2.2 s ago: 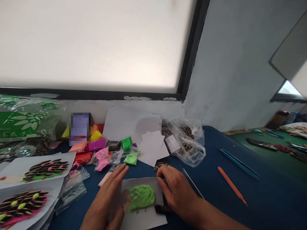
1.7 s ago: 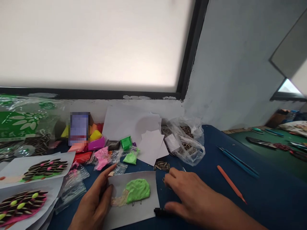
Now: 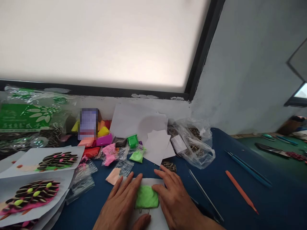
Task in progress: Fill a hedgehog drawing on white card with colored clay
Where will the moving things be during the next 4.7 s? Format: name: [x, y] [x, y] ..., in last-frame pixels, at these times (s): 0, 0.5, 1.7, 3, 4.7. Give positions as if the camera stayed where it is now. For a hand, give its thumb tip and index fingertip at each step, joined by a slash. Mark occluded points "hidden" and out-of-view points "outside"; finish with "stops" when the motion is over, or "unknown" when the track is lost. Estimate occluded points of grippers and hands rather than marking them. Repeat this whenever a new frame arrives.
left hand: [143, 209]/[143, 176] [139, 211]/[141, 174] [139, 211]/[137, 173] [143, 212]/[140, 176] unknown
right hand: [160, 197]/[151, 189] [152, 201]/[143, 187] [143, 200]/[137, 190] [143, 216]/[139, 192] [150, 212]/[151, 193]

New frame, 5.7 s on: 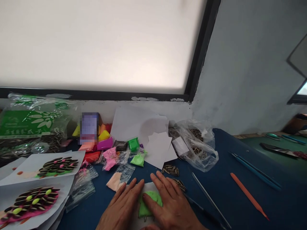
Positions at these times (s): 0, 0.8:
right hand: [142, 227]/[143, 192] [147, 225]/[143, 202]

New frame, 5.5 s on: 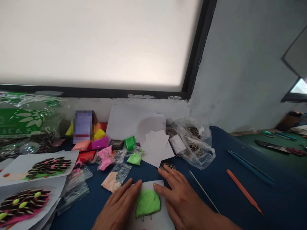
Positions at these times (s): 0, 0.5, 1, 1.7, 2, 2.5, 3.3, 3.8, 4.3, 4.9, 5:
white card with green clay hedgehog: [145, 207] [145, 207] [145, 207] [142, 213] stops
right hand: [167, 207]/[151, 187] [160, 220]/[154, 194] [160, 223]/[155, 194] [154, 215]/[146, 203] [150, 215]/[137, 200] [147, 215]/[136, 203] [146, 218]/[140, 197] [150, 215]/[142, 193] outside/[140, 205] outside/[139, 222] outside/[140, 224]

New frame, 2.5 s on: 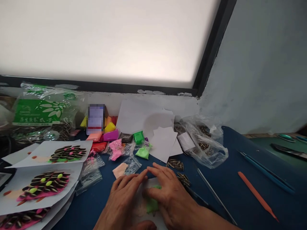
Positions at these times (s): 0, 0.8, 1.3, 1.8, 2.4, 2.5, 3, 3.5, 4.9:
white card with green clay hedgehog: [149, 204] [149, 204] [149, 204] [149, 204] [149, 204] [149, 204] [149, 204] [149, 204] [154, 227]
left hand: [144, 215]/[149, 173] [146, 216]/[149, 174] [149, 218]/[151, 174] [153, 216]/[152, 173] [149, 214]/[153, 177] [148, 214]/[153, 177] [150, 216]/[154, 177] [150, 218]/[153, 176] [146, 188]/[141, 199]
right hand: [155, 207]/[144, 194] [154, 210]/[148, 190] [158, 207]/[151, 186] [152, 229]/[149, 196] outside/[148, 212] outside/[149, 214] outside/[148, 200] [152, 227]/[153, 189] [166, 209]/[170, 211]

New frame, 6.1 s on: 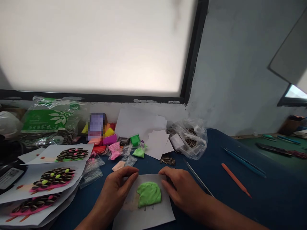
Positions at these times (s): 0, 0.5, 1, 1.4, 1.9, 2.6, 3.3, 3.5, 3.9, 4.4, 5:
small bag of light green clay: [139, 152] [139, 152] [139, 152] [140, 156] [140, 153] [136, 170] [132, 168] [134, 172] [134, 172] [131, 172] [133, 168]
left hand: [139, 172]/[139, 174] [131, 172]/[138, 165] [130, 170]/[136, 165] [129, 160]/[128, 149] [135, 160]/[131, 151] [141, 164]/[141, 160] [139, 162]/[136, 158] [143, 164]/[137, 162] [144, 167]/[139, 164] [142, 166]/[139, 161] [141, 166]/[138, 162]
right hand: [162, 180]/[157, 178] [162, 181]/[158, 189] [143, 146]/[145, 141] [144, 148]/[145, 143] [144, 147]/[145, 151] [143, 166]/[148, 167] [144, 168]/[146, 162] [147, 159]/[147, 166] [143, 168]/[145, 171] [144, 166]/[149, 165] [142, 175]/[142, 174]

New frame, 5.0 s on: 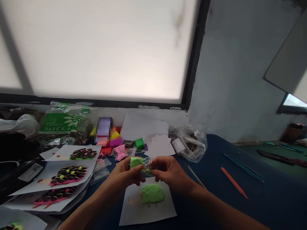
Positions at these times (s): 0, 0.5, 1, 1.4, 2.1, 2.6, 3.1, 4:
small bag of light green clay: [140, 165] [138, 166] [136, 165] [134, 166] [141, 165] [140, 148] [140, 160] [140, 158]
left hand: [146, 164]/[142, 162] [146, 165]/[142, 164] [144, 163]/[141, 162] [144, 164]/[137, 161] [146, 168]/[143, 163] [134, 157]/[131, 152] [137, 154]/[136, 145] [134, 162]/[135, 153]
right hand: [147, 172]/[147, 172] [147, 175]/[142, 177] [158, 162]/[157, 162] [153, 158]/[158, 170] [150, 162]/[152, 171] [146, 148]/[147, 146] [143, 150]/[147, 154] [144, 147]/[146, 145]

